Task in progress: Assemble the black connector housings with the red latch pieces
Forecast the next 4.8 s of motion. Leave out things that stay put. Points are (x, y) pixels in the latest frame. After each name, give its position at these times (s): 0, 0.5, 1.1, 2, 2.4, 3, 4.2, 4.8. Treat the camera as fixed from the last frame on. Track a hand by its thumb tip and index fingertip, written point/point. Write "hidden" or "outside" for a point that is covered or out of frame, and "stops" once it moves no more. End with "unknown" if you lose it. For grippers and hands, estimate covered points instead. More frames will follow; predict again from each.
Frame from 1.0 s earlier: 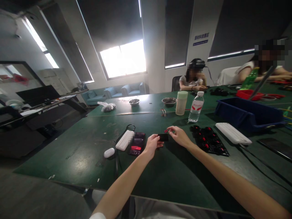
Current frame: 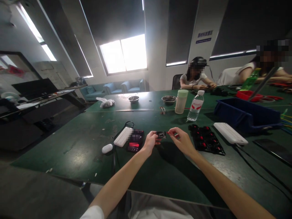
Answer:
small red latch piece: (169, 133) (164, 136) (164, 136) (165, 137) (165, 137) (164, 137) (164, 136) hidden
left hand: (158, 136)/(158, 135) (160, 134)/(159, 134) (159, 132)/(158, 133) (161, 133)/(158, 134) (162, 134)/(159, 134) (163, 134)/(160, 134) (161, 130)/(160, 134) (161, 137)/(161, 134)
right hand: (169, 134)/(168, 134) (166, 137)/(164, 136) (166, 139)/(164, 137) (167, 139)/(164, 138) (166, 139)/(164, 139) (166, 139)/(164, 138) (165, 139)/(163, 133) (164, 141)/(161, 135)

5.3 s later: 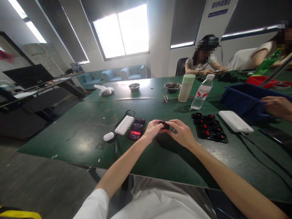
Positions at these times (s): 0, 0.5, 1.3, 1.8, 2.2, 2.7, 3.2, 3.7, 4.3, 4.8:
left hand: (164, 126)/(164, 123) (168, 125)/(165, 125) (165, 120)/(164, 127) (162, 121)/(161, 130) (160, 118)/(161, 127) (164, 120)/(163, 130) unknown
right hand: (167, 129)/(164, 123) (166, 129)/(165, 124) (171, 118)/(168, 132) (170, 120)/(168, 133) (170, 118)/(168, 129) (168, 122)/(170, 130) (170, 121)/(168, 131) (167, 128)/(165, 123) (165, 133)/(164, 124) (167, 130)/(167, 123)

